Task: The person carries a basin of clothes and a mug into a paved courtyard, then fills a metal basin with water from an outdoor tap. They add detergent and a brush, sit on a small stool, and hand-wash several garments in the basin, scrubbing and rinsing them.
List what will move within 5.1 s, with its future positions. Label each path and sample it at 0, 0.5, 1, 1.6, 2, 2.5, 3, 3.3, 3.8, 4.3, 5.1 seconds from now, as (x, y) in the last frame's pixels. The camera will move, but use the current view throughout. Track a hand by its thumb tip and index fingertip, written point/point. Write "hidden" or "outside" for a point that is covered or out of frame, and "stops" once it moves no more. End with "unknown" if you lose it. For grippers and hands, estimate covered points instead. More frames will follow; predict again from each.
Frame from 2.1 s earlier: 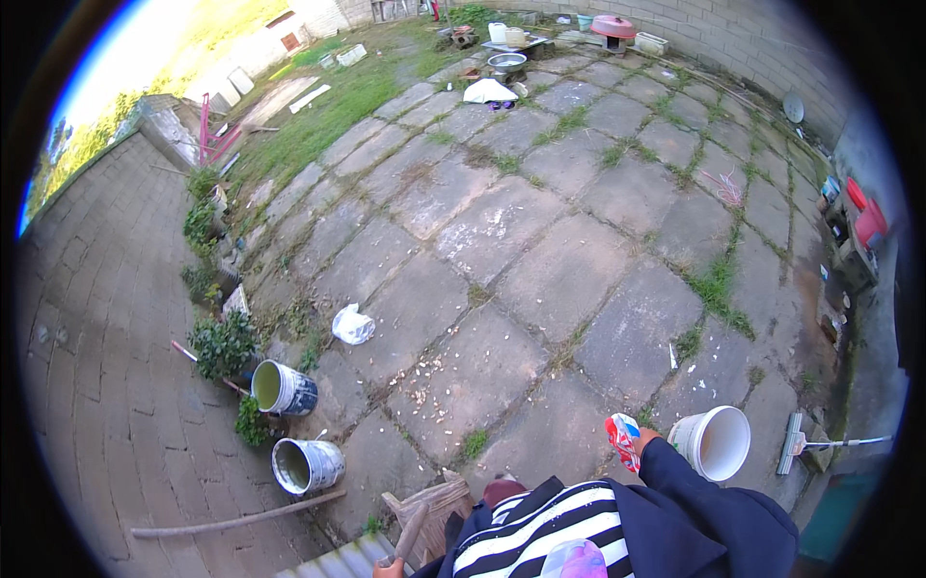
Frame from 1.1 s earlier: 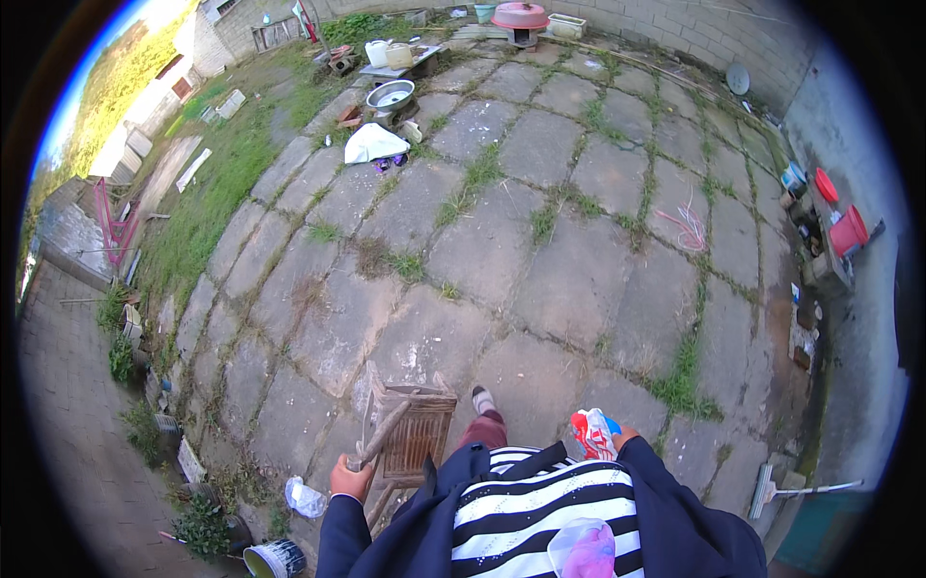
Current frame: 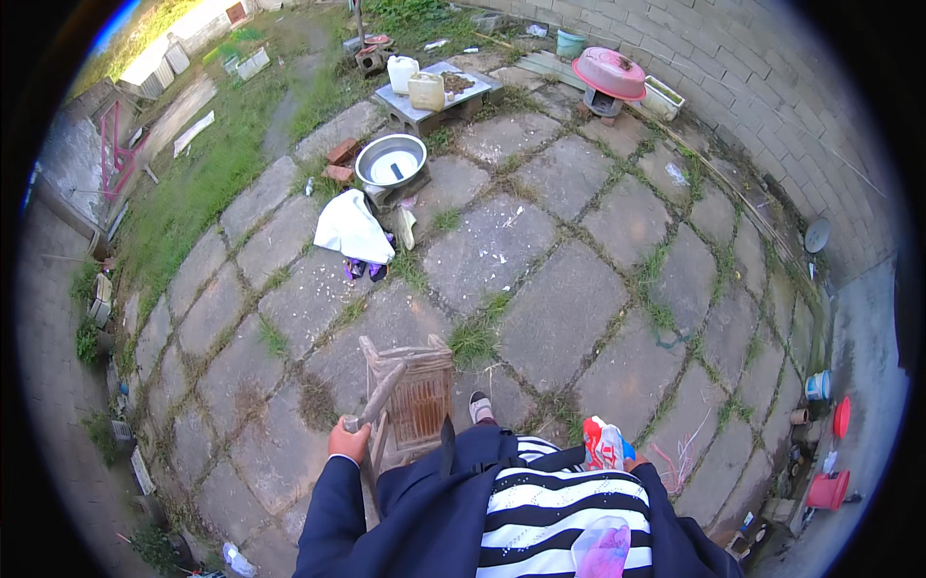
small wooden chair: (409, 400) (438, 303) (444, 218) (450, 172) (466, 185) (488, 244) (455, 194) stops
red, white and blue detergent bag: (606, 447) (609, 284) (554, 170) (478, 124) (452, 107) (453, 112) (454, 134) (457, 146) (451, 152) (453, 146) (408, 122)
left hand: (368, 425)/(359, 424) (407, 338)/(397, 343) (443, 281)/(437, 292) (473, 218)/(470, 232) (503, 239)/(511, 255) (564, 284)/(565, 297) (461, 281)/(459, 291) (394, 232)/(392, 241) (422, 224)/(422, 230) (412, 236)/(413, 242) (420, 221)/(424, 224)
right hand: (624, 453)/(625, 452) (630, 293)/(631, 300) (575, 173)/(575, 175) (488, 113)/(488, 115) (460, 93)/(459, 94) (456, 94)/(455, 95) (470, 115)/(472, 114) (477, 126)/(478, 125) (478, 149)/(481, 149) (469, 147)/(473, 148) (416, 149)/(413, 152)

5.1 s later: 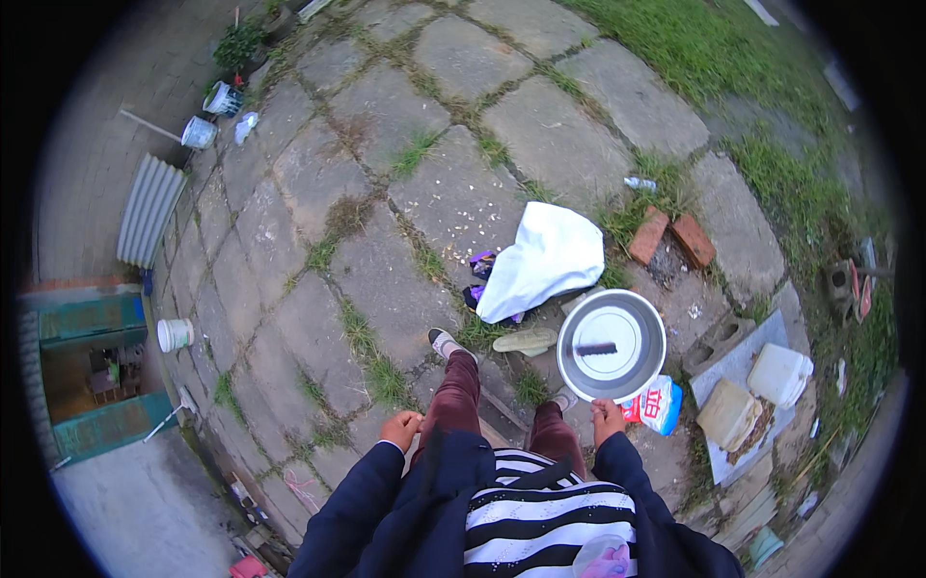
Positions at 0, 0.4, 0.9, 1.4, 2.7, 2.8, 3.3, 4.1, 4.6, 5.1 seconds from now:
white plastic bag: (246, 127) (246, 127) (246, 127) (246, 127) (246, 127) (246, 127) (246, 127) (208, 97) (194, 95) (193, 184)
left hand: (416, 416)/(419, 417) (339, 400)/(342, 400) (292, 303)/(296, 300) (254, 263)/(258, 266) (226, 146)/(229, 153) (228, 146)/(231, 152) (252, 141)/(255, 146) (205, 109)/(206, 107) (186, 103)/(184, 105) (209, 104)/(215, 103)
right hand: (595, 410)/(594, 404) (497, 315)/(492, 311) (383, 173)/(383, 176) (277, 137)/(280, 139) (253, 112)/(258, 110) (254, 112)/(259, 111) (268, 119)/(270, 119) (214, 96)/(216, 100) (196, 99)/(199, 99) (194, 188)/(202, 190)

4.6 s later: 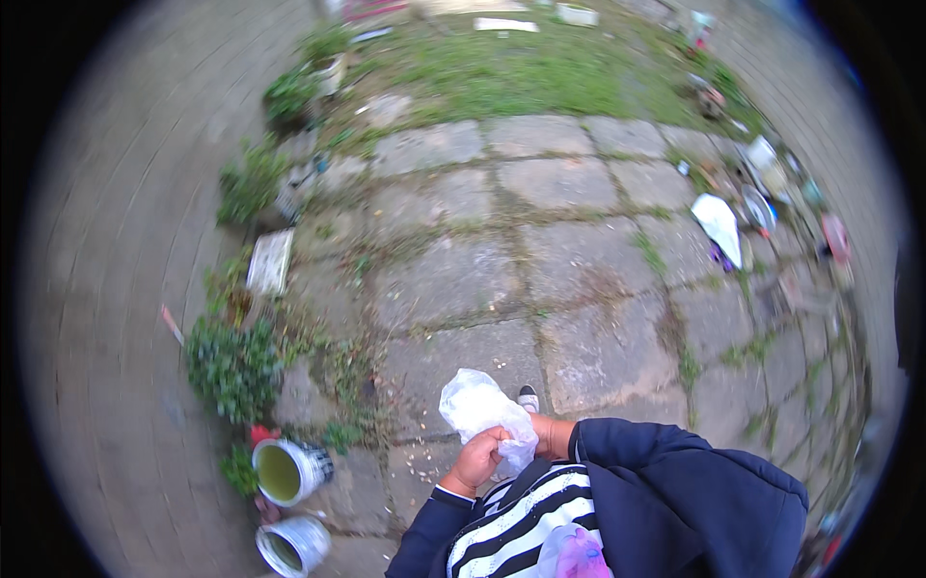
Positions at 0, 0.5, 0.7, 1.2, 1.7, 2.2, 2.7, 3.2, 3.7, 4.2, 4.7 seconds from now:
white plastic bag: (485, 415) (732, 389) (767, 420) (802, 374) (827, 354) (833, 270) (824, 220) (803, 198) (787, 186) (783, 188) (768, 217)
left hand: (499, 441)/(506, 446) (586, 361)/(584, 354) (565, 357)/(560, 354) (636, 275)/(632, 277) (742, 238)/(739, 237) (715, 244)/(709, 248) (759, 210)/(753, 210) (783, 230)/(779, 231) (768, 228)/(765, 228) (771, 224)/(769, 224) (766, 248)/(764, 249)
right hand: (492, 421)/(477, 424) (724, 397)/(720, 390) (759, 424)/(754, 420) (795, 387)/(790, 382) (821, 369)/(817, 365) (830, 286)/(825, 284) (821, 233)/(817, 233) (802, 209)/(800, 212) (789, 197)/(785, 199) (786, 200)/(782, 202) (769, 227)/(769, 230)

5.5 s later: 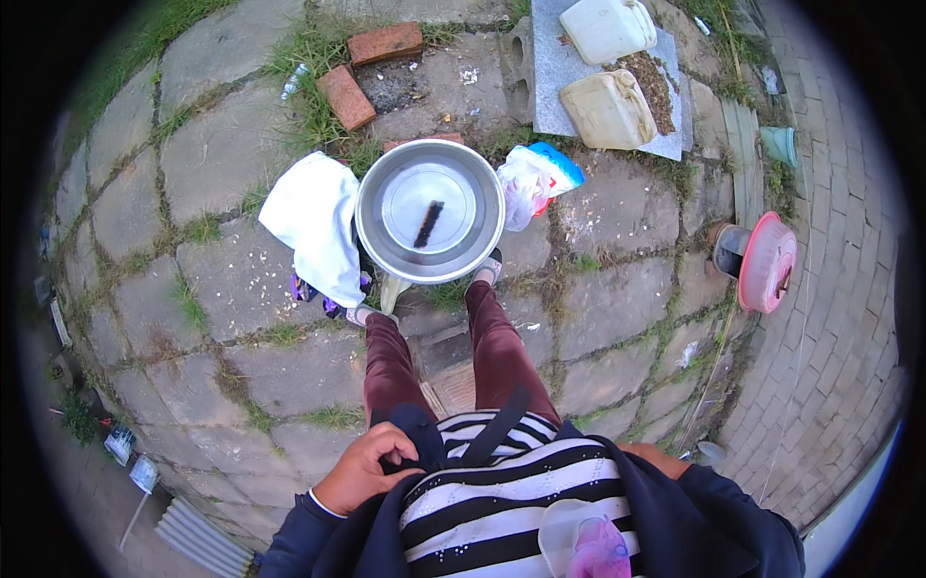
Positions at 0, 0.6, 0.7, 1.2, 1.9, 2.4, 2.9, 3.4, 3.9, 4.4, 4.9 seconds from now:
left hand: (417, 475)/(416, 461) (400, 519)/(414, 496) (399, 519)/(415, 496) (380, 541)/(387, 524) (371, 541)/(377, 531) (350, 309)/(353, 298) (364, 274)/(364, 265) (358, 277)/(352, 262) (347, 304)/(338, 292) (319, 336)/(309, 328) (345, 264)/(338, 253)
right hand: (599, 484)/(598, 487) (650, 490)/(648, 487) (645, 487)/(644, 483) (615, 462)/(614, 454) (559, 470)/(554, 454) (373, 323)/(379, 319) (468, 191)/(460, 194) (462, 210)/(452, 216) (473, 232)/(467, 237) (463, 240)/(458, 241) (479, 205)/(479, 194)

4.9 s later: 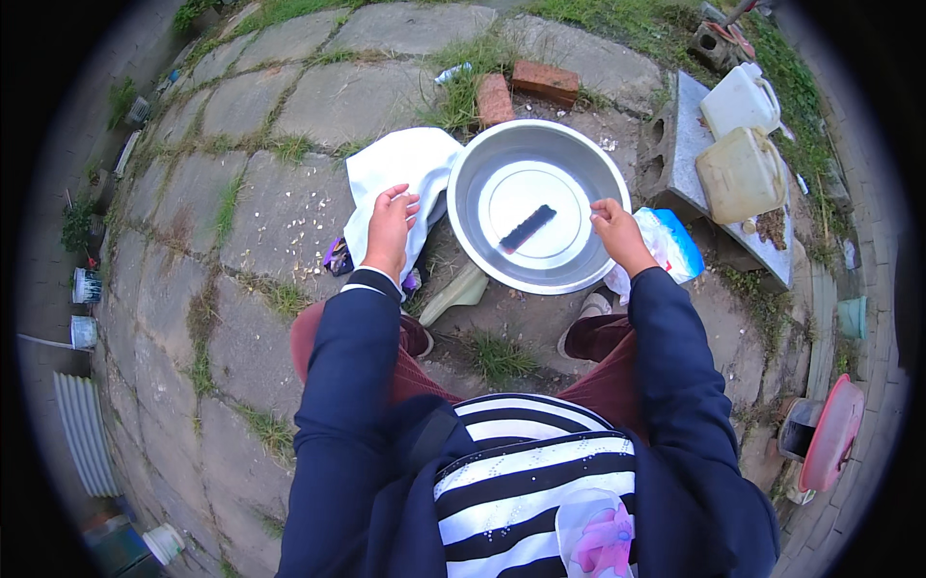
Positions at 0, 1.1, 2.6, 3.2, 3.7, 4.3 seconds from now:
scrubbing brush with black bristles: (527, 228) (527, 228) (527, 228) (505, 237) (422, 190) hidden
pale blue garment with brown and floral lining: (401, 173) (370, 186) hidden hidden hidden (333, 232)
left hand: (406, 201)/(405, 193) (310, 177)/(316, 181) unknown
right hand: (594, 216)/(596, 207) (536, 215)/(533, 203) (482, 239)/(475, 228) (521, 236)/(519, 230) (440, 204)/(448, 185) (436, 207)/(420, 201)

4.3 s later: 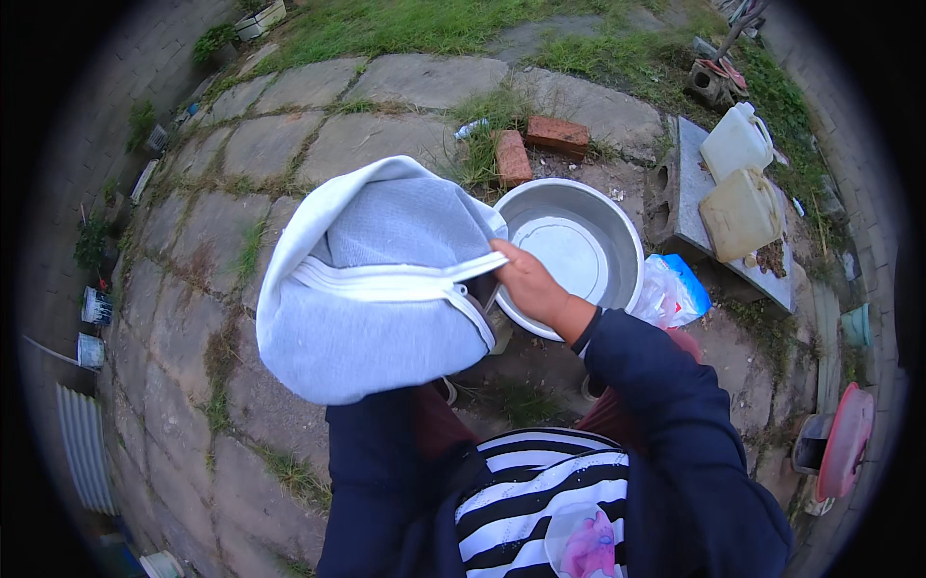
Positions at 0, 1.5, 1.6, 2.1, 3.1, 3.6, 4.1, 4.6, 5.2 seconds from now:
pale blue garment with brown and floral lining: (379, 282) (527, 280) (528, 281) (562, 258) (529, 269) (562, 223) (566, 257) (564, 268) (552, 275)
right hand: (485, 265)/(469, 259) (552, 277)/(552, 246) (555, 278)/(550, 251) (666, 189)/(642, 186) (561, 265)/(566, 236) (633, 199)/(617, 192) (611, 235)/(604, 222) (571, 281)/(579, 254) (553, 289)/(561, 261)

